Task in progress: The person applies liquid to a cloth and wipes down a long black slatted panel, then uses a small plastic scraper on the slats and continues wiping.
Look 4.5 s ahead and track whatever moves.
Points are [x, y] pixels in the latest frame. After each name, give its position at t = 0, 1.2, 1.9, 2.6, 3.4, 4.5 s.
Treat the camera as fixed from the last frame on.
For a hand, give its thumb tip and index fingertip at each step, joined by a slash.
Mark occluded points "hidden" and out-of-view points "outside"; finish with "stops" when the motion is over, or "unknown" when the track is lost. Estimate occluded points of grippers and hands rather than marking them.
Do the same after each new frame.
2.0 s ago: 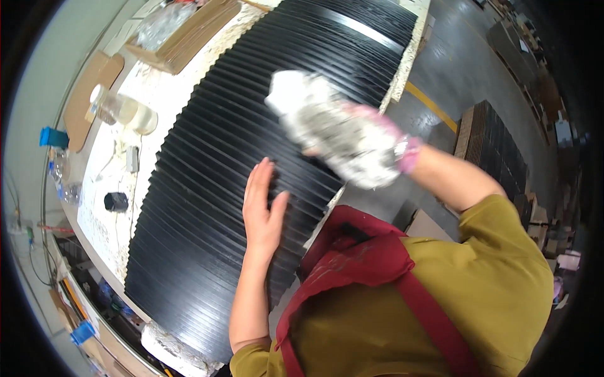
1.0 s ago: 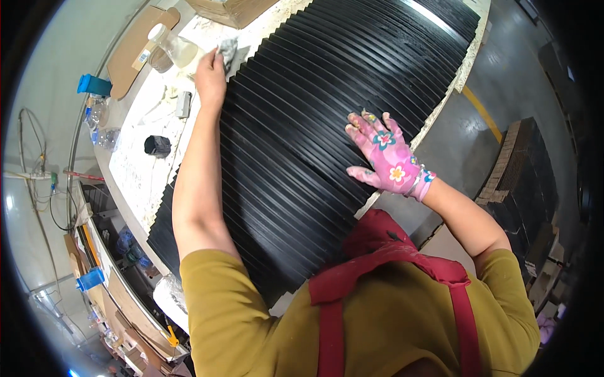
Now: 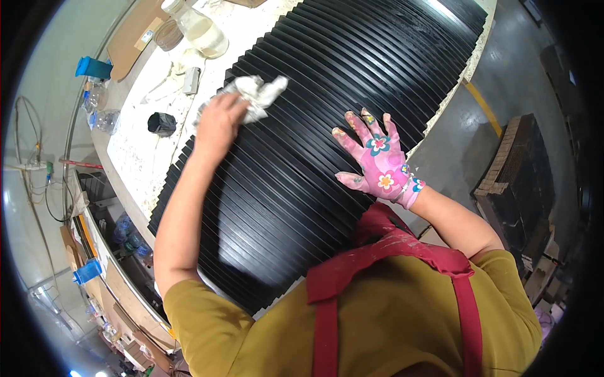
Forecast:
white-grey wiping cloth: [251, 96] [317, 37] [370, 73] [275, 92] [221, 92] [320, 211]
left hand: [238, 111]/[244, 100] [305, 52]/[307, 39] [366, 91]/[371, 68] [264, 116]/[264, 90] [213, 106]/[207, 90] [251, 142]/[239, 120]
right hand: [340, 174]/[338, 130] [357, 159]/[368, 116] [389, 142]/[414, 103] [329, 197]/[324, 161] [323, 211]/[315, 175] [345, 198]/[329, 195]

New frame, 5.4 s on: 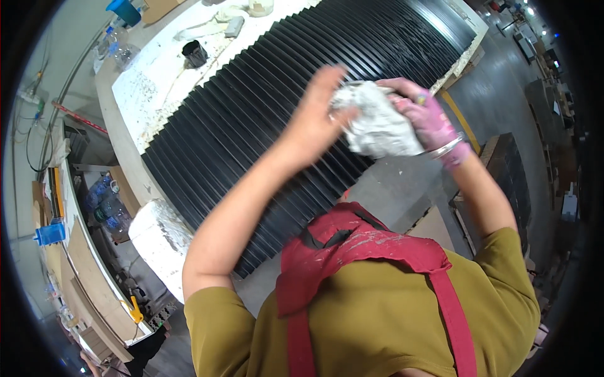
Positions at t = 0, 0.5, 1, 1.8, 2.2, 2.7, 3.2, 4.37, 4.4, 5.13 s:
white-grey wiping cloth: [376, 121] [263, 107] [263, 124] [226, 137] [203, 98] [188, 92] [166, 103] [132, 120] [141, 129] [219, 242]
left hand: [346, 103]/[335, 71] [262, 104]/[248, 83] [267, 133]/[259, 107] [222, 139]/[214, 120] [195, 105]/[190, 96] [189, 91]/[188, 86] [167, 101]/[160, 97] [128, 109]/[135, 117] [140, 117]/[143, 122] [256, 254]/[225, 261]
right hand: [390, 104]/[375, 95] [302, 174]/[301, 132] [304, 176]/[305, 134] [290, 193]/[284, 152] [279, 211]/[265, 180] [278, 212]/[263, 180] [279, 209]/[265, 178] [282, 213]/[266, 179] [279, 210]/[265, 171] [251, 240]/[224, 249]

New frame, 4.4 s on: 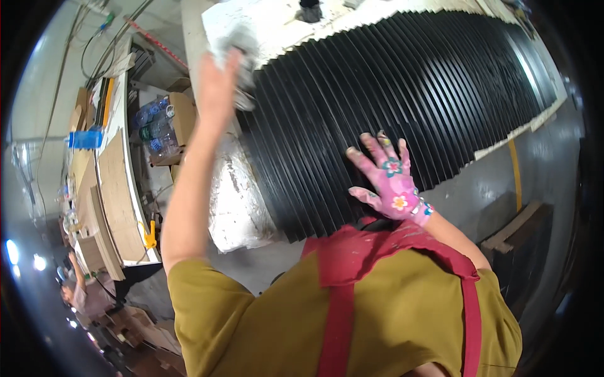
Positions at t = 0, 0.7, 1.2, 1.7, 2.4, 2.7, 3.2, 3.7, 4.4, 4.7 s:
white-grey wiping cloth: [238, 62] [272, 208] [263, 198] [274, 125] [359, 246] [297, 103] [326, 135] [334, 77] [408, 194] [466, 70]
left hand: [244, 50]/[240, 56] [309, 225]/[276, 222] [323, 227]/[287, 225] [325, 229]/[275, 241] [337, 233]/[306, 224] [372, 207]/[351, 187] [362, 217]/[345, 194] [308, 77]/[306, 56] [308, 79]/[305, 60] [329, 78]/[326, 55]
right hand: [355, 190]/[355, 148] [314, 209]/[285, 210] [287, 178]/[257, 180] [279, 161]/[276, 157] [341, 211]/[329, 208] [337, 114]/[315, 89] [344, 131]/[336, 106] [359, 84]/[351, 67] [415, 187]/[406, 177] [484, 75]/[478, 64]

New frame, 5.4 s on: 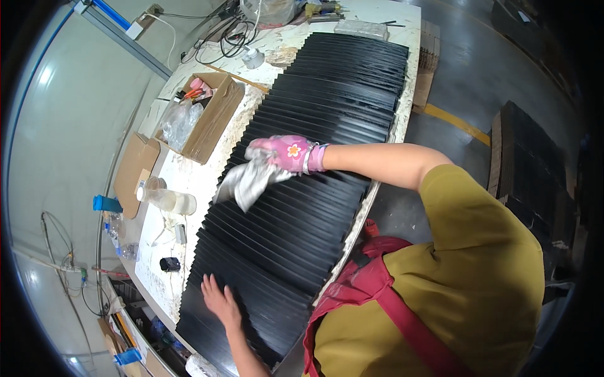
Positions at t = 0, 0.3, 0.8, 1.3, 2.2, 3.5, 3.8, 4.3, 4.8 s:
white-grey wiping cloth: [249, 179] [339, 226] [347, 157] [187, 162] [214, 160] stops
black scraper with grey handle: [180, 234] [180, 234] [180, 234] [180, 234] [180, 234] [175, 245] [177, 247] [175, 257] [165, 264]
left hand: [227, 288]/[212, 276] [242, 258]/[226, 248] [247, 258]/[229, 248] [250, 254]/[231, 245] [249, 243]/[229, 236] [175, 272]/[168, 268] [165, 263]/[165, 265] [165, 271]/[168, 272] [158, 279]/[160, 278]
right hand: [265, 182]/[256, 171] [319, 214]/[311, 218] [326, 143]/[320, 148] [210, 153]/[193, 146] [240, 236]/[229, 232] [171, 239]/[175, 239] [177, 240]/[181, 242] [174, 252]/[177, 250] [168, 262]/[165, 250]

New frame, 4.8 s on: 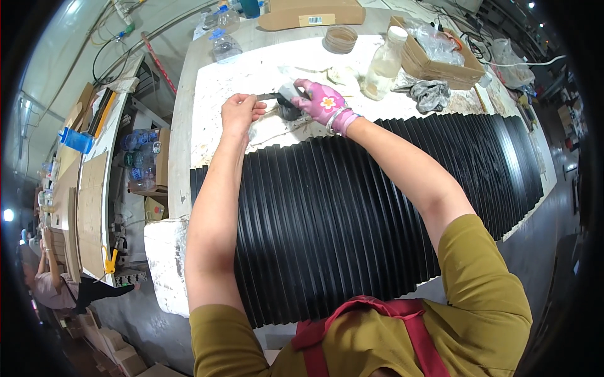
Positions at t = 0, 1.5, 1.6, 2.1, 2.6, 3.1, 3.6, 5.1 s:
black scraper with grey handle: [288, 95] [299, 95] [298, 95] [293, 98] [295, 97] [302, 99] [280, 85] [296, 88]
thin metal spatula blade: [266, 96] [278, 108] [274, 106] [276, 110] [281, 112] [274, 102] [271, 102] [279, 105]
left hand: [253, 98]/[255, 99] [264, 112]/[267, 113] [264, 113]/[266, 113] [266, 118]/[269, 118] [270, 119]/[273, 119] [261, 108]/[262, 110] [263, 101]/[265, 104] [266, 109]/[268, 111]
right hand: [295, 98]/[300, 85] [310, 90]/[301, 95] [309, 91]/[299, 95] [307, 93]/[297, 97] [306, 93]/[299, 99] [312, 91]/[305, 101] [283, 92]/[289, 82] [307, 84]/[300, 90]

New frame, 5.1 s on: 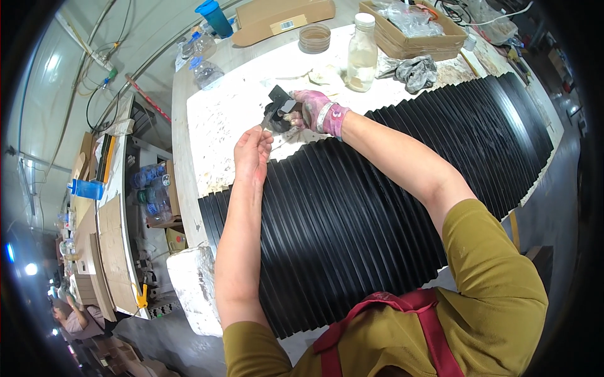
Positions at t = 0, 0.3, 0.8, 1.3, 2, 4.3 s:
black scraper with grey handle: [281, 99] [279, 103] [280, 106] [286, 108] [298, 104] [403, 200]
left hand: [256, 127]/[259, 128] [259, 125]/[261, 127] [256, 121]/[258, 123] [252, 125]/[254, 126] [265, 111]/[258, 110] [233, 271]/[207, 264]
right hand: [291, 92]/[285, 100] [287, 94]/[283, 103] [289, 97]/[285, 107] [297, 99]/[294, 109] [304, 88]/[300, 106] [409, 194]/[399, 205]

